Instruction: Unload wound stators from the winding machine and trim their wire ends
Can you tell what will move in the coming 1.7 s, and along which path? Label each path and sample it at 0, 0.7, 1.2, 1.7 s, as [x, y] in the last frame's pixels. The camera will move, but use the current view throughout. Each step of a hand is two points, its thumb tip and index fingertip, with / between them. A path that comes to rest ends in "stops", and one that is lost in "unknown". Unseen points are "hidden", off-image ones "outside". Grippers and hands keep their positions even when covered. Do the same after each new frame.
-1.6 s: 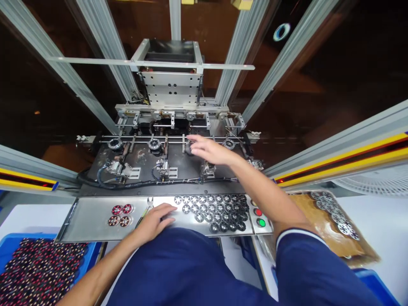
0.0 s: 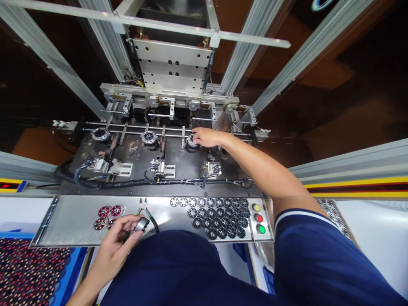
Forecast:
unwound black and silver stator core: [142, 224] [128, 230] [119, 235] outside
left hand: [139, 230]/[137, 221] [124, 232]/[128, 222] [114, 243]/[114, 226] outside/[118, 268]
right hand: [195, 142]/[194, 146] [209, 143]/[192, 139] [206, 146]/[188, 142] [129, 305]/outside

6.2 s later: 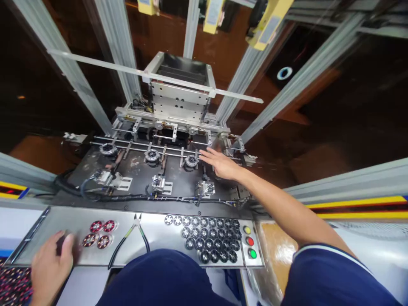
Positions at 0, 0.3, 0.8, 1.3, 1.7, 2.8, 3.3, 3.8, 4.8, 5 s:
right hand: [218, 167]/[200, 157] [210, 167]/[191, 163] [191, 163]/[175, 156] [167, 161]/[150, 157] [166, 161]/[146, 148] [243, 275]/[253, 261] [246, 273]/[252, 257] [249, 257]/[251, 243] [246, 247]/[250, 239] [244, 241]/[246, 233]

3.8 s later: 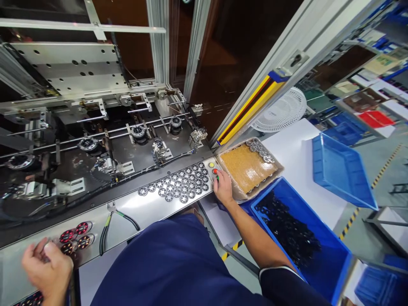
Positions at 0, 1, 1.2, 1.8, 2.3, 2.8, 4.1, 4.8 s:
right hand: [217, 179]/[216, 171] [213, 175]/[215, 168] [211, 172]/[211, 166] stops

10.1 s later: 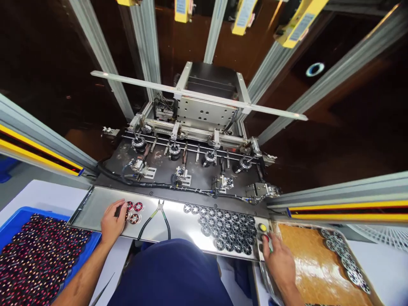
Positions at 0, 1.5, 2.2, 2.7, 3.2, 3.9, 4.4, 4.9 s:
left hand: [126, 205]/[125, 202] [140, 151]/[142, 142] [137, 154]/[140, 142] [150, 154]/[148, 142] [175, 161]/[176, 149] [172, 161]/[178, 150] [184, 156]/[181, 147] [215, 171]/[215, 158]
right hand: [263, 236]/[265, 228] [143, 136]/[147, 137] [178, 149]/[178, 148] [177, 153]/[180, 151] [179, 144]/[181, 145] [193, 148]/[198, 151] [214, 162]/[214, 161] [216, 146]/[217, 145]

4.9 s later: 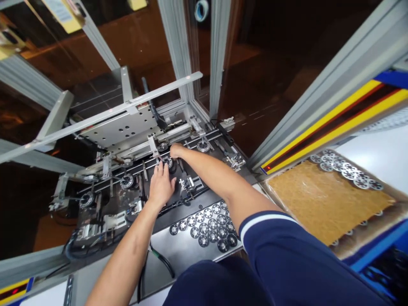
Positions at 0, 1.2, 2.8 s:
left hand: [174, 177]/[168, 163] [203, 164]/[207, 147] [203, 165]/[207, 148]
right hand: [164, 150]/[168, 147] [204, 145]/[207, 143] [215, 134]/[218, 133]

